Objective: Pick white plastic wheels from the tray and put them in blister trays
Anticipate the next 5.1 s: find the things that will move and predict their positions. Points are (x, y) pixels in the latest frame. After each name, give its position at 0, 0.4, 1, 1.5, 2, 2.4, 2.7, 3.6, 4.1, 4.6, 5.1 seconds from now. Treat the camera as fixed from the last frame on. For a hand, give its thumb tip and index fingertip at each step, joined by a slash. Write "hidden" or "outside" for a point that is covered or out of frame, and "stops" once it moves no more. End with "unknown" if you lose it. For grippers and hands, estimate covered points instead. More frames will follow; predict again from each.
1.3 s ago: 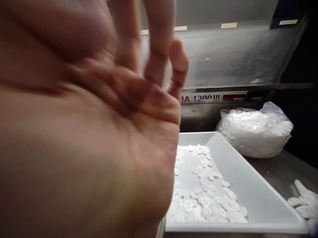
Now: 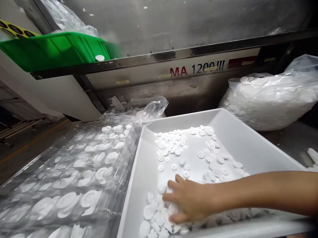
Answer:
handful of white plastic wheels: hidden (209, 204) (188, 187) (190, 187) (196, 182) (197, 183) (200, 184) stops
right hand: (169, 222)/(166, 204) (213, 215)/(207, 219) (192, 207)/(181, 190) (199, 189)/(196, 187) (194, 161)/(196, 162) (194, 175)/(188, 169) (193, 168)/(187, 165) (201, 169)/(188, 160) (204, 181)/(188, 168) (207, 178)/(189, 160) (203, 169)/(198, 164)

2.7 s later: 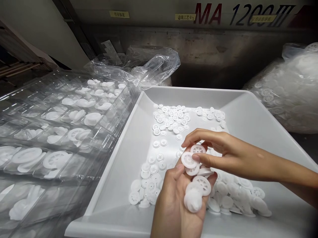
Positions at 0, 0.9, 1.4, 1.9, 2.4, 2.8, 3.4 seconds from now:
left hand: (182, 156)/(191, 144) (187, 163)/(191, 145) (180, 158)/(191, 145) (178, 158)/(189, 145) (179, 158)/(192, 143) (183, 162)/(191, 145) (181, 158)/(191, 149)
right hand: (193, 158)/(184, 151) (202, 161)/(187, 146) (204, 179)/(185, 155) (210, 177)/(191, 147) (206, 163)/(201, 154) (206, 163)/(198, 149) (206, 163)/(196, 146)

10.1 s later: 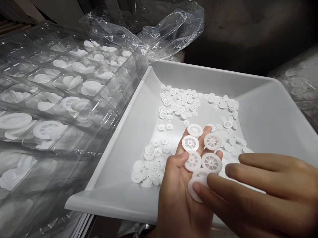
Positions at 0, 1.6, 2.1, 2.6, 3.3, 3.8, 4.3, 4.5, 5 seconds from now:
handful of white plastic wheels: (201, 161) (206, 165) (209, 163) (217, 160) (215, 165) (206, 165) (202, 162) (200, 161) (198, 160)
left hand: (187, 146)/(202, 125) (192, 145)/(202, 132) (191, 150)/(203, 134) (208, 156)/(206, 129) (196, 145)/(209, 131) (186, 146)/(204, 131) (180, 144)/(194, 124) (179, 144)/(190, 125) (196, 166)/(186, 124)
right hand: (222, 214)/(211, 202) (206, 190)/(193, 164) unknown

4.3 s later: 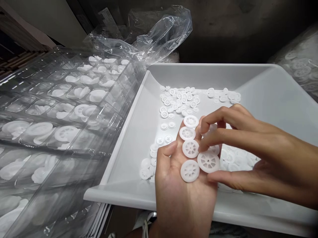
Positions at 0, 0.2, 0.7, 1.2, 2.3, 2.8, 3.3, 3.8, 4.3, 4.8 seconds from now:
handful of white plastic wheels: (200, 149) (198, 149) (196, 148) (196, 148) (191, 147) (192, 147) (193, 148) (193, 148) (210, 151) (247, 163)
left hand: (178, 135)/(190, 116) (177, 135)/(187, 118) (192, 152)/(183, 118) (193, 160)/(181, 122) (185, 149)/(178, 121) (186, 146)/(181, 120) (184, 144)/(181, 120) (180, 142)/(179, 124) (200, 143)/(204, 116) unknown
right hand: (214, 184)/(201, 157) (217, 183)/(201, 157) (210, 177)/(195, 155) (207, 178)/(194, 153) (212, 175)/(201, 150) (210, 150)/(201, 128) (208, 147)/(203, 128) (207, 145)/(201, 126) (305, 112)/(259, 91) (261, 141)/(257, 114)

